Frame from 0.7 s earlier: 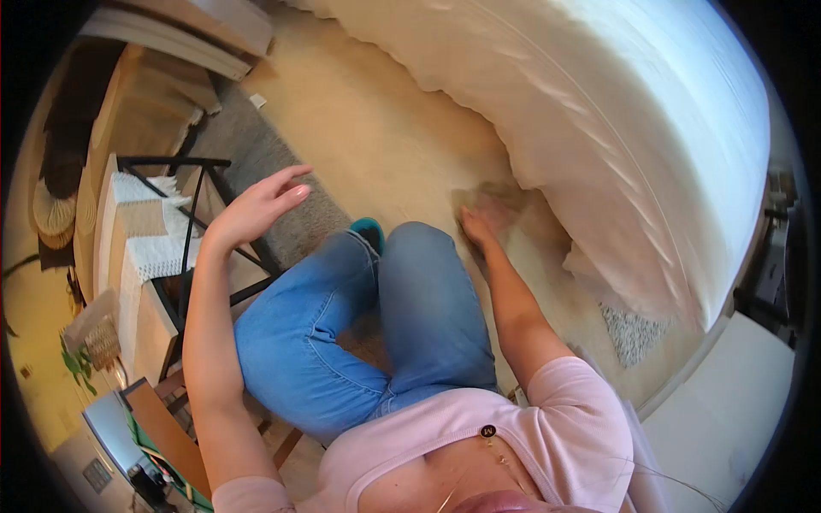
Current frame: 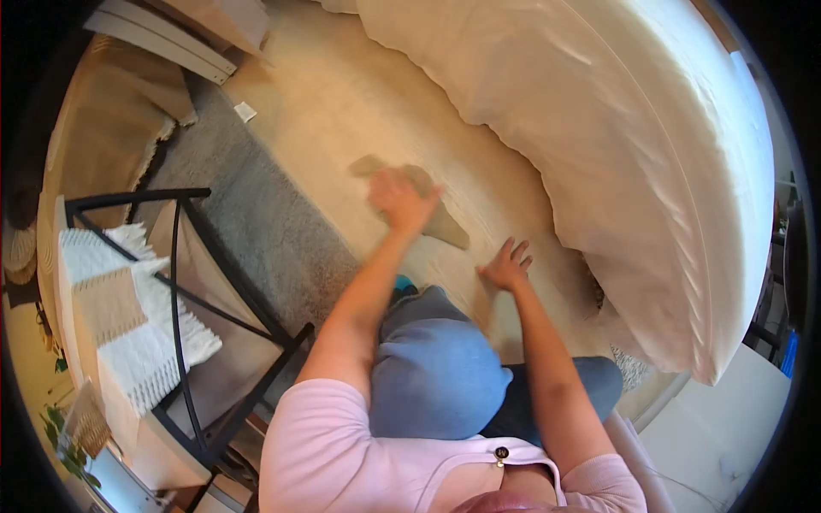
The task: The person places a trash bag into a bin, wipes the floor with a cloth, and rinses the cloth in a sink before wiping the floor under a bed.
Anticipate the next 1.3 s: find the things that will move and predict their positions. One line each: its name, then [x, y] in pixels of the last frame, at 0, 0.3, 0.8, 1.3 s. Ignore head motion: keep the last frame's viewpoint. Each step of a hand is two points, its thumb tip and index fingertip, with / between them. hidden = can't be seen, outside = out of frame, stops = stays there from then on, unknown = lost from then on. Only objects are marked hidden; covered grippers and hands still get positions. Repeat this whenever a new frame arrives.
beige cleaning cloth: [413, 201] [494, 201] [399, 146] [277, 134]
left hand: [440, 189]/[397, 170] [512, 207]/[524, 190] [431, 161]/[420, 131] [303, 130]/[294, 115]
right hand: [482, 269]/[510, 239] [486, 272]/[527, 253] stops

